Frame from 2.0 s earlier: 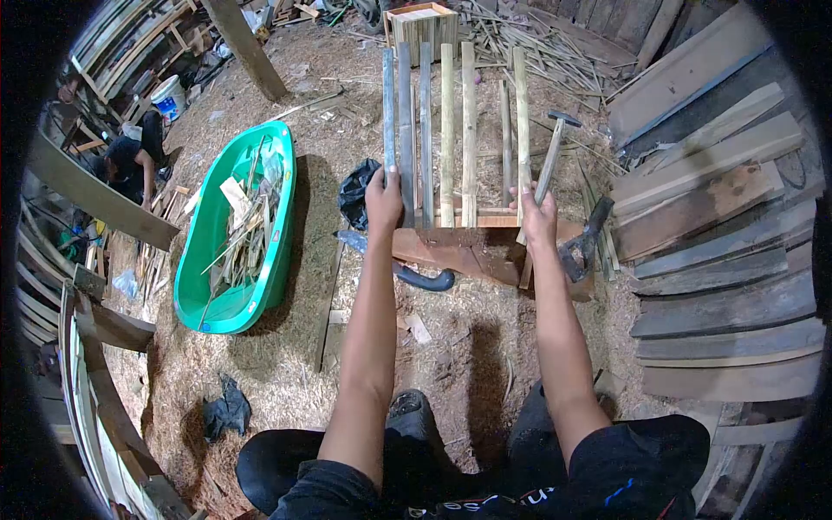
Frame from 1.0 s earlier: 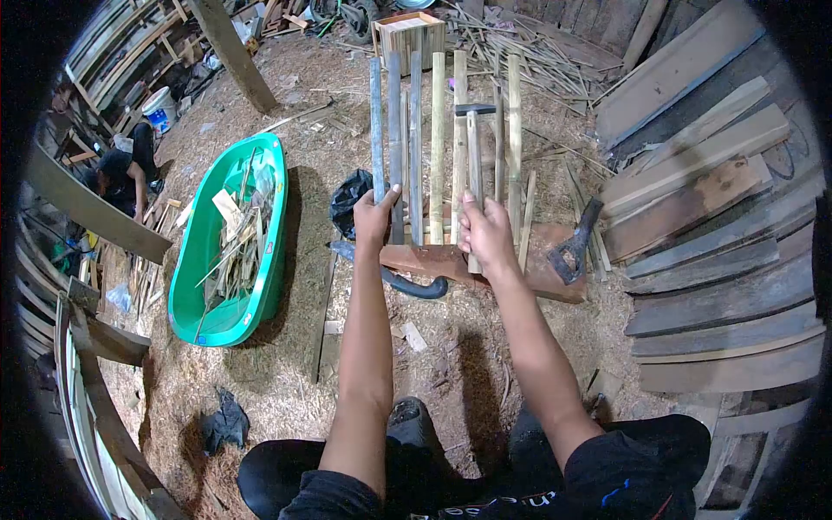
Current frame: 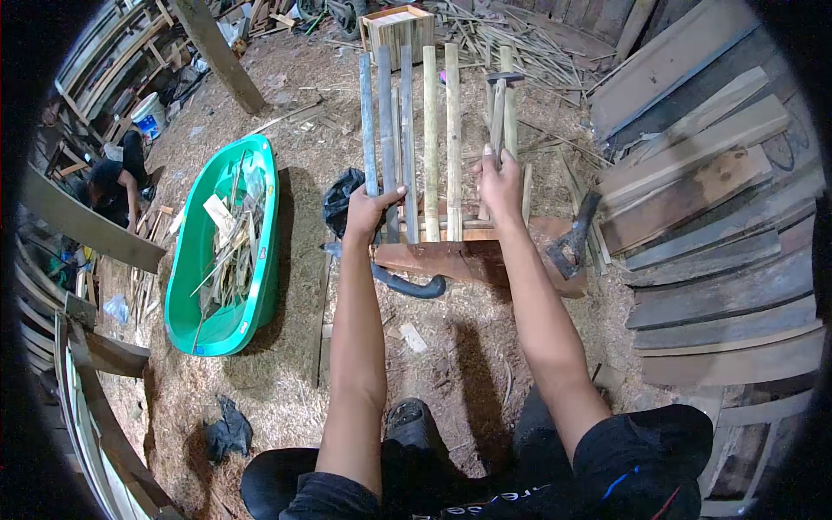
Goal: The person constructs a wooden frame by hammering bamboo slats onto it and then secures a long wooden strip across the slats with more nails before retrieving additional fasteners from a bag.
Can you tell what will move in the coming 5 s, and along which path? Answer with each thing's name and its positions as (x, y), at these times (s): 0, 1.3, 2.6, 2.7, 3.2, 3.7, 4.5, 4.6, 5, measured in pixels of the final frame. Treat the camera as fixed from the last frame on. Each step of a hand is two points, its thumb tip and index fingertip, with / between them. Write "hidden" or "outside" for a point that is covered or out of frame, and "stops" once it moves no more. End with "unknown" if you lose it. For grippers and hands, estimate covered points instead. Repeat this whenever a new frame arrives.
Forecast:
wooden-handled hammer: (497, 133) (485, 154) stops
left hand: (404, 190)/(400, 189) (396, 179)/(358, 163) (437, 172)/(422, 151) (438, 171)/(422, 150) (399, 172)/(376, 152) (396, 176)/(379, 158) (395, 173)/(369, 152) (398, 176)/(365, 155) (396, 172)/(371, 148)
right hand: (483, 150)/(482, 157) (470, 183)/(480, 177) stops

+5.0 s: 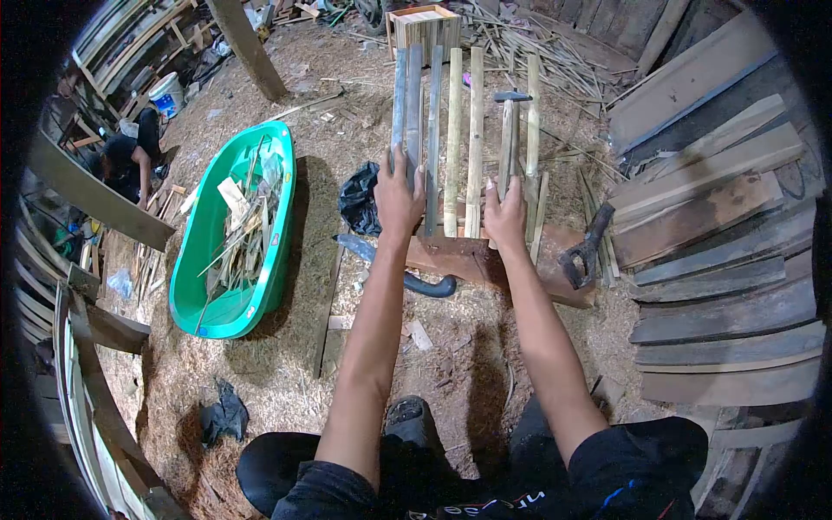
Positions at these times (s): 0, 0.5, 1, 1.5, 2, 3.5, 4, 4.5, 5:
wooden-handled hammer: (506, 153) (503, 153) (505, 153) (505, 153) (505, 150) (505, 155) (517, 144) (509, 223) (503, 218)
left hand: (418, 169)/(396, 143) (421, 154)/(406, 128) (421, 154)/(407, 127) (432, 163)/(412, 135) (439, 162)/(428, 146) (418, 161)/(404, 143) (447, 182)/(407, 159) (446, 169)/(409, 150) (445, 171)/(408, 152)
right hand: (491, 184)/(502, 179) (488, 187)/(503, 175) (489, 187)/(503, 178) (490, 186)/(500, 176) (488, 185)/(500, 176) (490, 189)/(499, 182) (500, 173)/(508, 168) (496, 270)/(484, 257) (489, 280)/(481, 266)

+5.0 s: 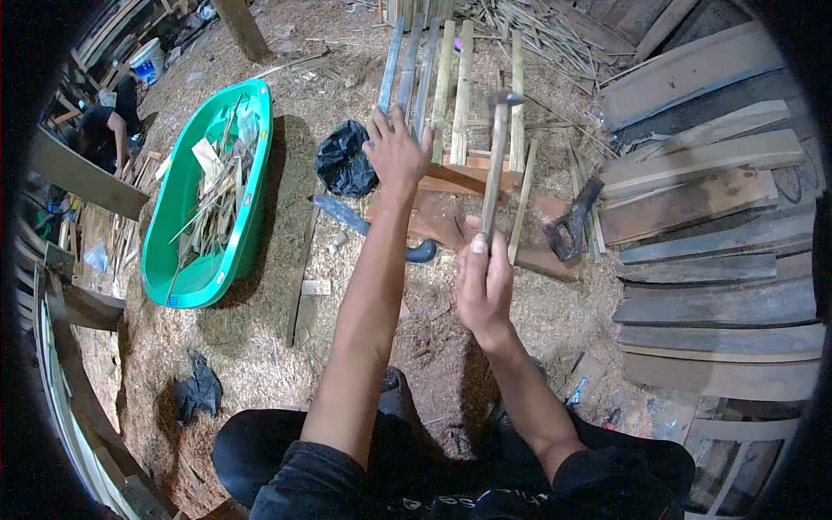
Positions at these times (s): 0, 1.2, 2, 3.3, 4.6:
wooden-handled hammer: (494, 175) (514, 174) (550, 156) (554, 179) (554, 189)
left hand: (431, 127)/(392, 106) (426, 130)/(392, 108) (369, 137)/(381, 147) (388, 142)/(391, 152) (360, 160)/(386, 172)
right hand: (476, 242)/(467, 228) (488, 243)/(471, 238) (509, 166)/(523, 183) (511, 185)/(524, 202) (510, 196)/(524, 210)

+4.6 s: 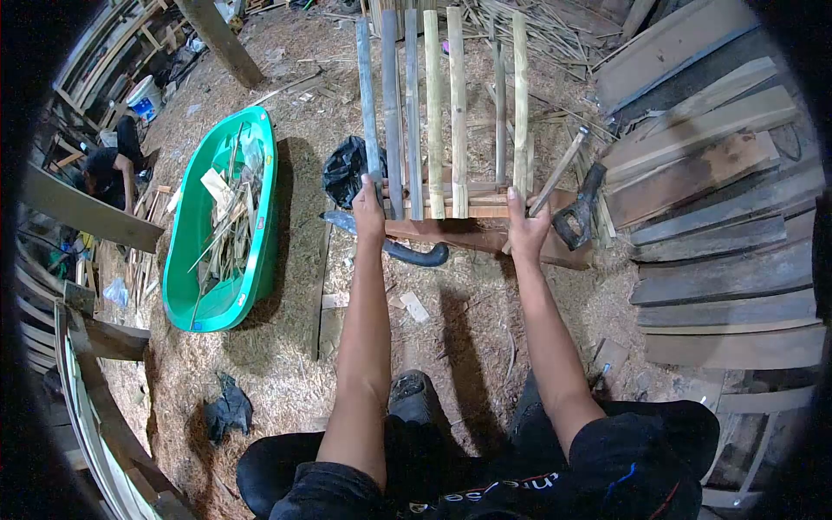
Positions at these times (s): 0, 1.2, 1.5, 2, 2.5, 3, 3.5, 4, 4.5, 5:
wooden-handled hammer: (554, 179) (547, 204) (550, 211) (542, 218) (574, 181) (542, 165) (518, 167) (520, 169) (518, 170) (550, 199)
pale bamboo slat: (530, 175) (530, 175) (530, 175) (549, 205) (589, 154) (541, 121) (498, 118) (496, 106) (489, 105) (553, 157)
left hand: (363, 175)/(390, 183) (371, 178)/(377, 171) (385, 194)/(386, 188) (390, 152)/(392, 162) (386, 174)/(390, 175) (387, 208)/(388, 206) (388, 205)/(381, 198) (388, 205)/(386, 200) (388, 203)/(384, 196) (393, 149)/(379, 143)
right hand: (512, 192)/(527, 204) (527, 204)/(520, 205) (530, 218)/(531, 220) (526, 230)/(535, 229) (552, 195)/(549, 197) (521, 193)/(519, 195) (501, 198)/(501, 197) (502, 199)/(504, 199) (502, 201)/(502, 201) (530, 210)/(529, 219)

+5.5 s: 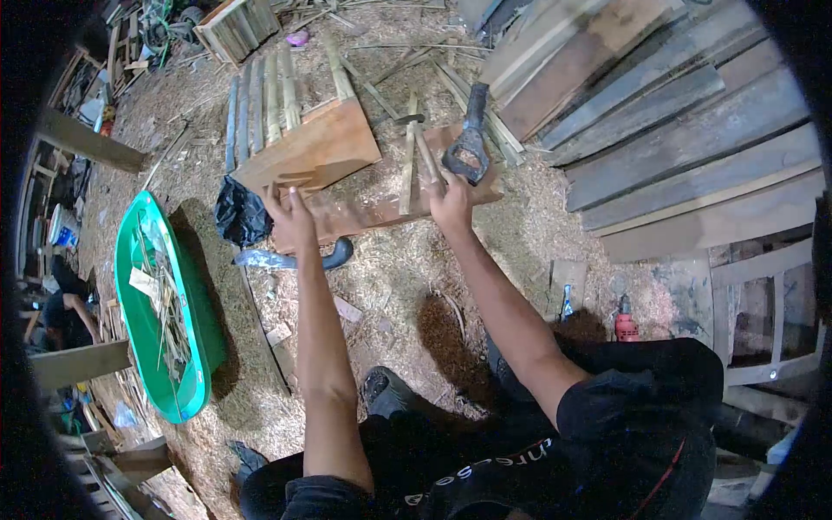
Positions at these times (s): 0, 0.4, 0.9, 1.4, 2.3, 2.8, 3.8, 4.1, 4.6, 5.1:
wooden-handled hammer: (426, 156) (439, 180) (440, 175) (426, 172) stops
long bamboo strip: (478, 110) (478, 110) (490, 110) (455, 32) hidden (168, 124) (308, 36) (369, 43) (367, 66) (350, 58)
left hand: (291, 189)/(271, 182) (423, 168)/(418, 148) (453, 155)/(454, 138) (396, 124)/(397, 115) unknown
right hand: (433, 181)/(438, 174) (474, 165)/(476, 162) (519, 149)/(521, 146) (481, 111)/(471, 114) (250, 109)/(245, 112) (404, 22)/(403, 31) (353, 16)/(347, 20) (397, 78)/(389, 80) (389, 94)/(378, 107) (371, 100)/(368, 109)

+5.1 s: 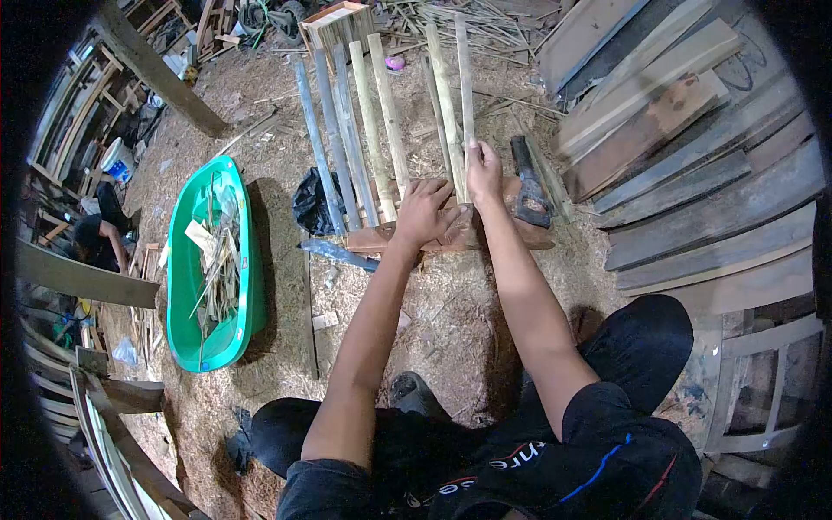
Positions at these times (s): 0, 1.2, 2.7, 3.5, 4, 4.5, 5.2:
long bamboo strip: (467, 104) (455, 102) (452, 110) (426, 110) (413, 110) (410, 111) (407, 116)
left hand: (459, 210)/(450, 186) (462, 207)/(451, 185) (451, 207)/(444, 174) (426, 210)/(416, 180) stops
right hand: (470, 140)/(464, 147) (465, 144)/(455, 145) (463, 144)/(454, 140) (434, 140)/(428, 146) (425, 145)/(419, 149) (422, 145)/(417, 148) (418, 155)/(417, 150)

